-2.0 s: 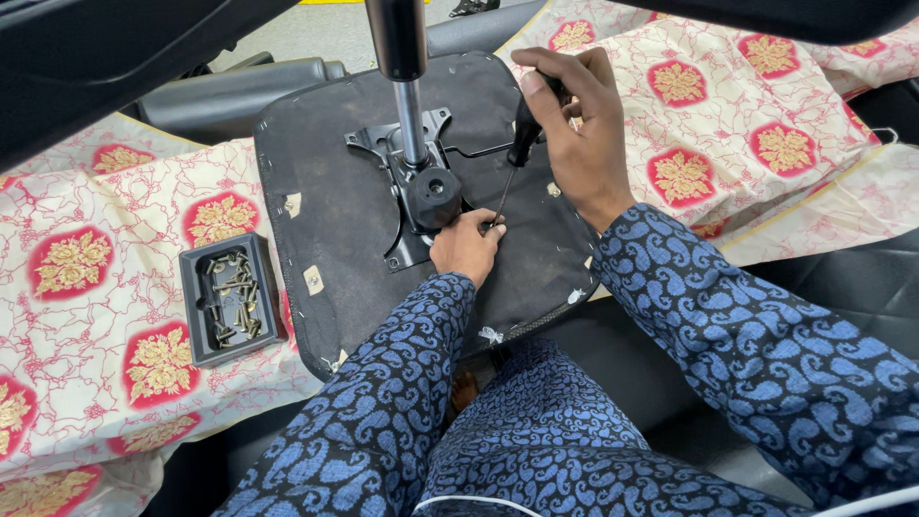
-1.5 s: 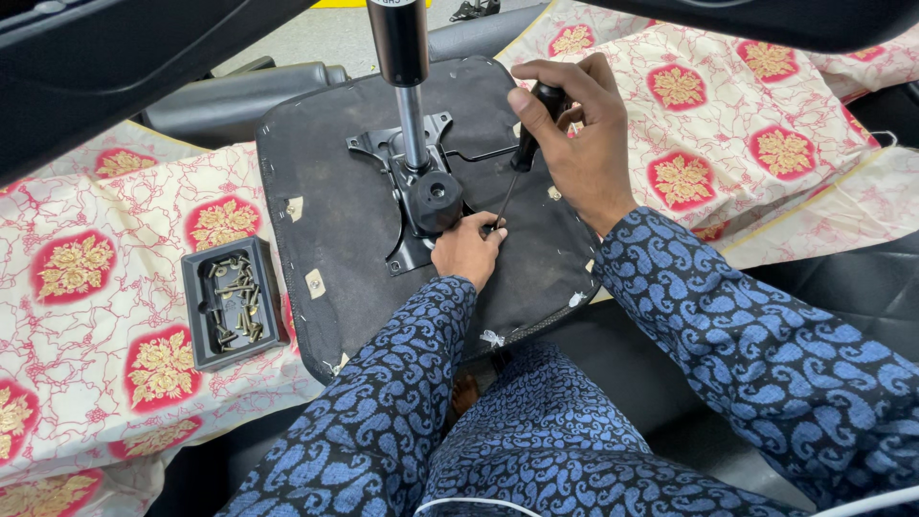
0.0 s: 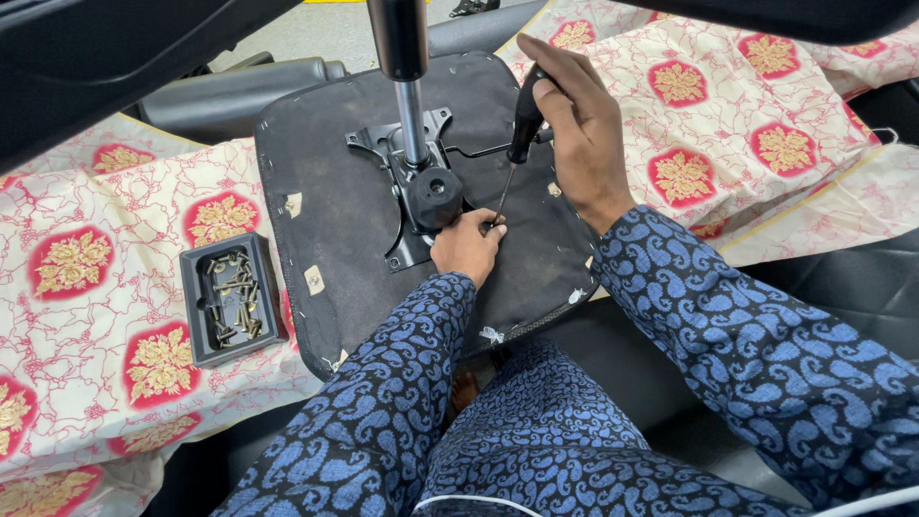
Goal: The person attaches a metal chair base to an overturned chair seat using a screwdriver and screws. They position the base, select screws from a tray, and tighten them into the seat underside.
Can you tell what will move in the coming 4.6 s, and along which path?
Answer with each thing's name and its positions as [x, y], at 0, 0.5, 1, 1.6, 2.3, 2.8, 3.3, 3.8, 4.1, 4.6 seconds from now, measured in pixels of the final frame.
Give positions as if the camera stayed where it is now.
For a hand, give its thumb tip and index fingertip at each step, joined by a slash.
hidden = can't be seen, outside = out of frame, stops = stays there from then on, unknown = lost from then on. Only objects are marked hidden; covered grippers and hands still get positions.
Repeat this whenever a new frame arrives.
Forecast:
right hand: [538, 85]/[524, 44] [536, 82]/[520, 51] [532, 86]/[523, 55] [528, 89]/[523, 59] [537, 87]/[528, 44] [530, 84]/[515, 53] [523, 90]/[520, 62] [524, 96]/[519, 67] [525, 96]/[517, 54] [529, 95]/[520, 53]

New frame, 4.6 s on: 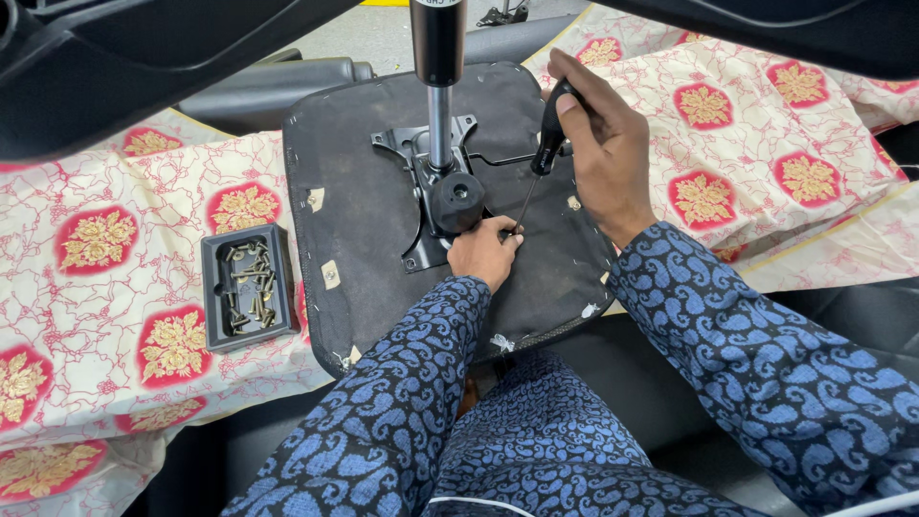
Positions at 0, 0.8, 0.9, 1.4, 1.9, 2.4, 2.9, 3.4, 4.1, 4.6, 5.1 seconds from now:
right hand: [560, 104]/[555, 61] [553, 108]/[548, 59] [555, 107]/[548, 60] [546, 112]/[545, 65] [552, 102]/[545, 69] [545, 97]/[539, 67] [559, 104]/[553, 61] [558, 102]/[555, 57] [546, 102]/[545, 74] [540, 106]/[540, 78] [548, 111]/[551, 71]

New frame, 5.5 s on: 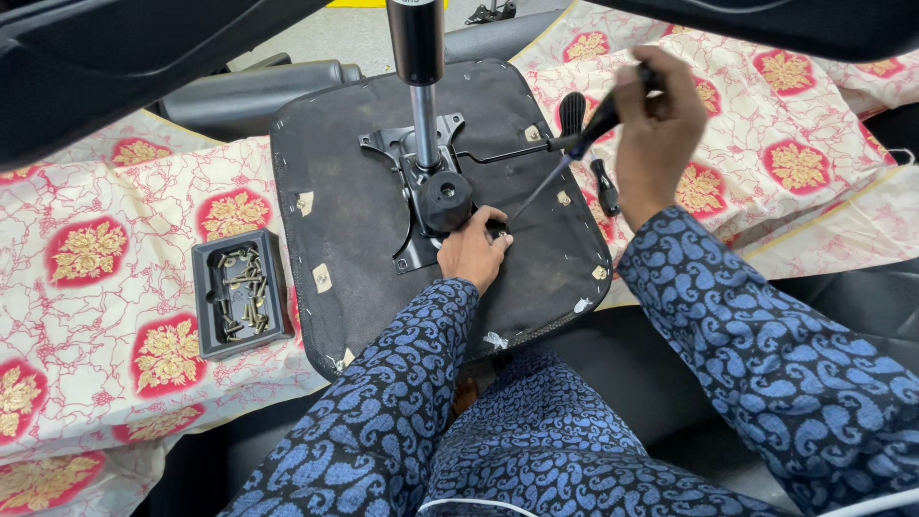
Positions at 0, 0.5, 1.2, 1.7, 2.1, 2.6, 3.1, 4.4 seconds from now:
large black-handled screwdriver: [577, 148] [655, 165] [601, 194] stops
left hand: [508, 238]/[499, 220] [510, 242]/[489, 215] [510, 261]/[495, 223] [445, 292]/[437, 289] [302, 298]/[297, 301] [208, 322]/[200, 316] [206, 322]/[206, 303] [219, 249]/[239, 254]
right hand: [630, 70]/[637, 52] [672, 191]/[670, 204] [611, 176]/[612, 167] [452, 209]/[446, 200] [353, 266]/[342, 255] [338, 290]/[334, 285] [342, 284]/[340, 280] [361, 276]/[356, 274]

